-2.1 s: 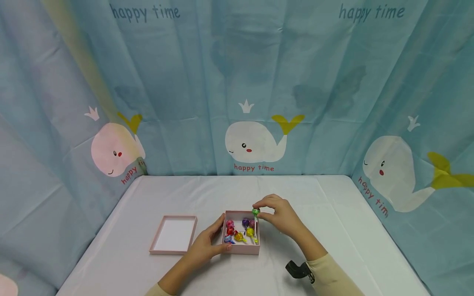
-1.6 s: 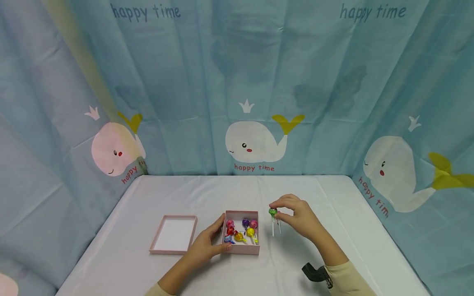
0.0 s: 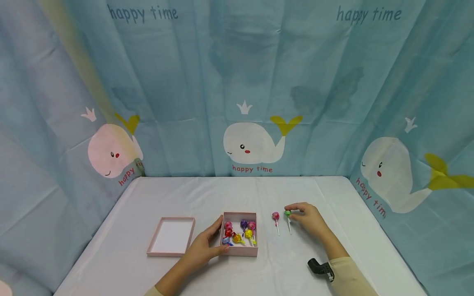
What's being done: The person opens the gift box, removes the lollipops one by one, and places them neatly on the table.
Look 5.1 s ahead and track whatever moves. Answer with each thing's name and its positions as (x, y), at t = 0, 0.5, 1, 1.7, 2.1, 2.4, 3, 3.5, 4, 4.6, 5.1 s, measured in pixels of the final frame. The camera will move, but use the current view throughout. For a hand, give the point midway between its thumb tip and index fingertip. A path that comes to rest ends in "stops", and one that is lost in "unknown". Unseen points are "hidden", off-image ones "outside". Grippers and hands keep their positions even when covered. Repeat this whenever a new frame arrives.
right hand: (284, 214) (282, 215) (282, 215) (280, 211) (277, 212) (280, 213) (284, 214) (284, 214) (282, 208) (251, 202) (230, 213)

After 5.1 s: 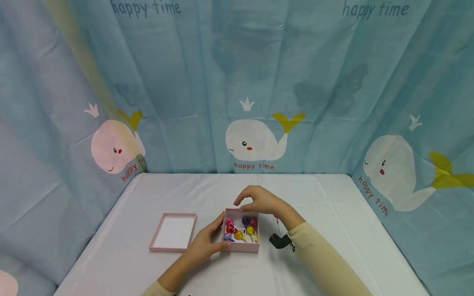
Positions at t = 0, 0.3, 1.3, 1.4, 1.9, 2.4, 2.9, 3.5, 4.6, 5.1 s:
pink lollipop: (230, 221) (230, 221) (230, 221) (230, 221) (232, 221) (235, 221) (237, 221) (239, 223) (257, 207) (278, 206)
right hand: (232, 210) (225, 217) (223, 224) (223, 225) (224, 223) (226, 225) (231, 222) (231, 226) (251, 207) (273, 207)

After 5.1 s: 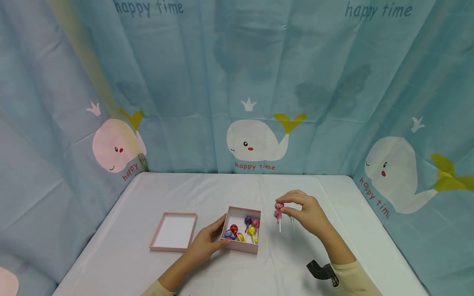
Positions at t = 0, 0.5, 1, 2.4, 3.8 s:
pink lollipop: (279, 206) (295, 203) (306, 202) (302, 213) (302, 213)
right hand: (274, 207) (291, 203) (302, 202) (297, 211) (284, 201)

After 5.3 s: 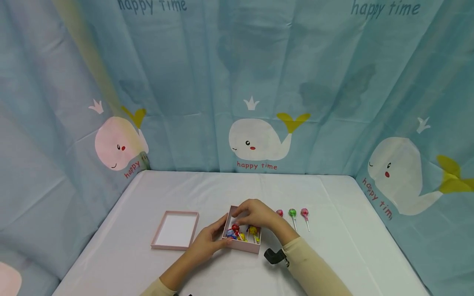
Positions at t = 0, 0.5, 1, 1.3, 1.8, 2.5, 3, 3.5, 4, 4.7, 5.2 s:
red lollipop: (236, 228) (235, 229) (235, 228) (236, 227) (235, 226) (242, 210) (265, 207) (293, 207) (314, 204) (320, 209) (319, 213)
right hand: (229, 222) (227, 228) (228, 229) (228, 228) (229, 226) (237, 210) (259, 206) (288, 207) (310, 204) (317, 207) (315, 212)

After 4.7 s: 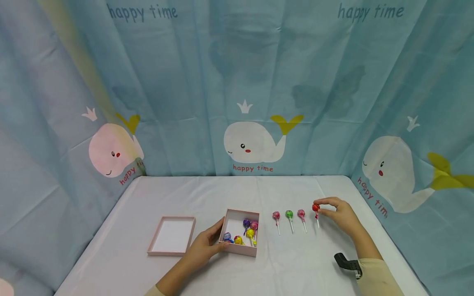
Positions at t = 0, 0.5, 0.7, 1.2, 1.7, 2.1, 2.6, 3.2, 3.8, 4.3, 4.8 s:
right hand: (313, 208) (311, 213) (310, 213) (310, 213) (309, 211) (308, 212) (308, 204) (279, 198) (247, 209) (235, 225) (231, 238)

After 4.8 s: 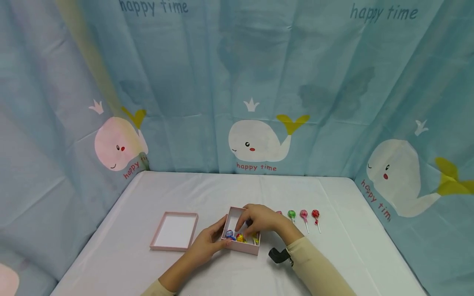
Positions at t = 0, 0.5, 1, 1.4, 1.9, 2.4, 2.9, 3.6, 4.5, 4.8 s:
yellow and red lollipop: (240, 238) (240, 238) (240, 237) (240, 232) (243, 220) (259, 207) (286, 209) (320, 205) (332, 211) (329, 214)
right hand: (234, 236) (233, 238) (234, 237) (234, 232) (237, 219) (254, 207) (283, 210) (318, 205) (330, 210) (327, 214)

